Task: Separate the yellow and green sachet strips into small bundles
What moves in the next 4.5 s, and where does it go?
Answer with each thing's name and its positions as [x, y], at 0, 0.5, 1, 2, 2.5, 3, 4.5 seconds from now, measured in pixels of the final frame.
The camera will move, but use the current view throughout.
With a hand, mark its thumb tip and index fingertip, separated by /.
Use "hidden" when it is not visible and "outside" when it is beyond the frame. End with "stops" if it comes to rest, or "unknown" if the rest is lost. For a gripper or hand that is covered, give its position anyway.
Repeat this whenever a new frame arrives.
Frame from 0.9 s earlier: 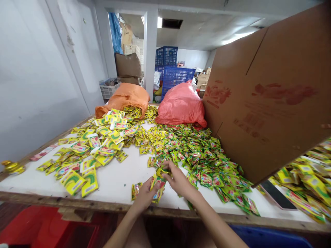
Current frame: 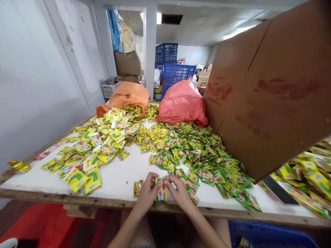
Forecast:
small yellow-green carton: [93, 180] [93, 180] [93, 180] [93, 180] [93, 180] [99, 175] [159, 186]
left hand: [161, 183]/[159, 179] [160, 182]/[162, 180] [162, 178]/[164, 178] [160, 186]/[161, 179] [157, 187]/[159, 179] [108, 177]/[101, 171] [163, 184]/[164, 183]
right hand: [166, 181]/[163, 181] [165, 183]/[163, 182] [166, 179]/[164, 180] [168, 185]/[165, 178] [171, 187]/[169, 184] unknown

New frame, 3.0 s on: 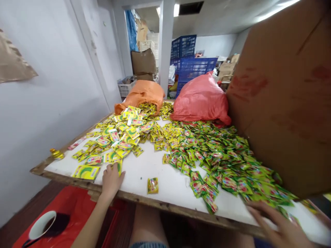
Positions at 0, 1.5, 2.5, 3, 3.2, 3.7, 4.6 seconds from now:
small yellow-green carton: [116, 167] [173, 186] [172, 189] [173, 186] [173, 187] [177, 188] [178, 192]
bunch of yellow and green sachets: hidden [193, 174] [177, 174] [175, 175] [175, 176] hidden hidden
left hand: [124, 170]/[118, 164] [177, 185]/[178, 183] [177, 186]/[178, 184] [175, 182]/[176, 179] [176, 182]/[176, 178] [180, 185]/[179, 178] [176, 185]/[176, 178]

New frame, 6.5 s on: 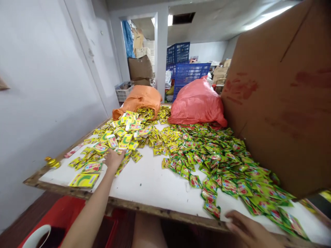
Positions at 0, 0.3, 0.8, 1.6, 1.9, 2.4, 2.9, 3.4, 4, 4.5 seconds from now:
small yellow-green carton: hidden [121, 162] [152, 192] [151, 192] [150, 190] [166, 196] [168, 198] [171, 197] [173, 197] [174, 200]
bunch of yellow and green sachets: hidden hidden hidden [163, 186] [169, 189] [173, 174] [170, 176] [173, 181] [174, 184] hidden
left hand: [125, 151]/[113, 150] [123, 155]/[113, 151] [153, 181]/[146, 176] [152, 178]/[149, 177] [152, 177]/[149, 176] [174, 192]/[169, 181] [175, 194]/[171, 181] unknown

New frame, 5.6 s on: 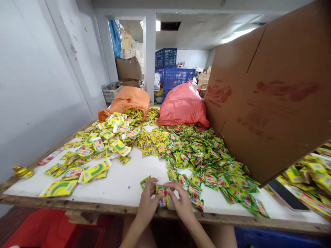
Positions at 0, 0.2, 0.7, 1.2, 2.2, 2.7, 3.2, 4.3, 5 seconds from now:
small yellow-green carton: [163, 197] [163, 196] [163, 197] [162, 196] [161, 196] [181, 199] hidden hidden hidden
small yellow-green carton: [96, 171] [96, 171] [96, 171] [96, 171] [96, 171] [96, 171] [109, 163] [132, 187] [133, 187]
bunch of yellow and green sachets: hidden hidden hidden hidden hidden hidden hidden [151, 164] [158, 186]
left hand: [163, 191]/[158, 182] [163, 191]/[162, 189] [160, 191]/[163, 188] [161, 185]/[164, 185] [160, 191]/[162, 190] [156, 197]/[154, 179] [113, 169]/[108, 157] [130, 179]/[132, 177] [134, 178]/[134, 176]
right hand: [169, 188]/[166, 184] [168, 185]/[165, 184] [167, 191]/[164, 189] [166, 186]/[163, 186] [168, 191]/[165, 191] [187, 199]/[183, 191] [186, 191]/[183, 189] [151, 163]/[151, 161] [159, 186]/[155, 181]

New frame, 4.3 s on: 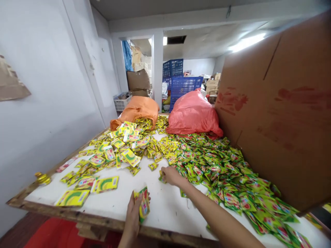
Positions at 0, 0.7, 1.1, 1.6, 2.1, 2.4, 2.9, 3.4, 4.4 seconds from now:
small yellow-green carton: [143, 203] [144, 204] [157, 210] [172, 214] [178, 215] [177, 214] [175, 215] stops
bunch of yellow and green sachets: [162, 177] [170, 204] [185, 222] [187, 224] [179, 190] [178, 197] [176, 197] hidden hidden
left hand: [141, 194]/[143, 191] [145, 194]/[145, 191] [163, 204]/[162, 202] [180, 210]/[179, 206] [187, 218]/[183, 217] [185, 217]/[183, 218] [183, 214]/[180, 207] [182, 214]/[182, 210] [173, 204]/[175, 203]
right hand: [162, 177]/[162, 174] [172, 204]/[167, 197] [189, 219]/[184, 213] [190, 232]/[186, 221] [180, 192]/[178, 186] [179, 201]/[177, 198] [177, 199]/[179, 201] [173, 212]/[175, 209] [179, 205]/[175, 202]

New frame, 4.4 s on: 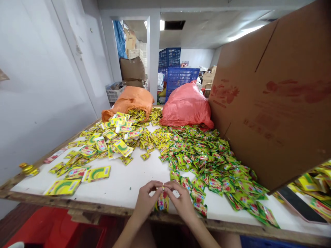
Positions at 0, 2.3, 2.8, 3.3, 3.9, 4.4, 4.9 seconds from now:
small yellow-green carton: hidden [117, 115] [117, 116] [110, 137] hidden hidden hidden
right hand: [167, 189]/[164, 187] [139, 143]/[138, 142] [118, 120]/[124, 115] [116, 141]/[118, 144] [157, 146]/[151, 146] [172, 149]/[170, 151] [190, 159]/[191, 150]

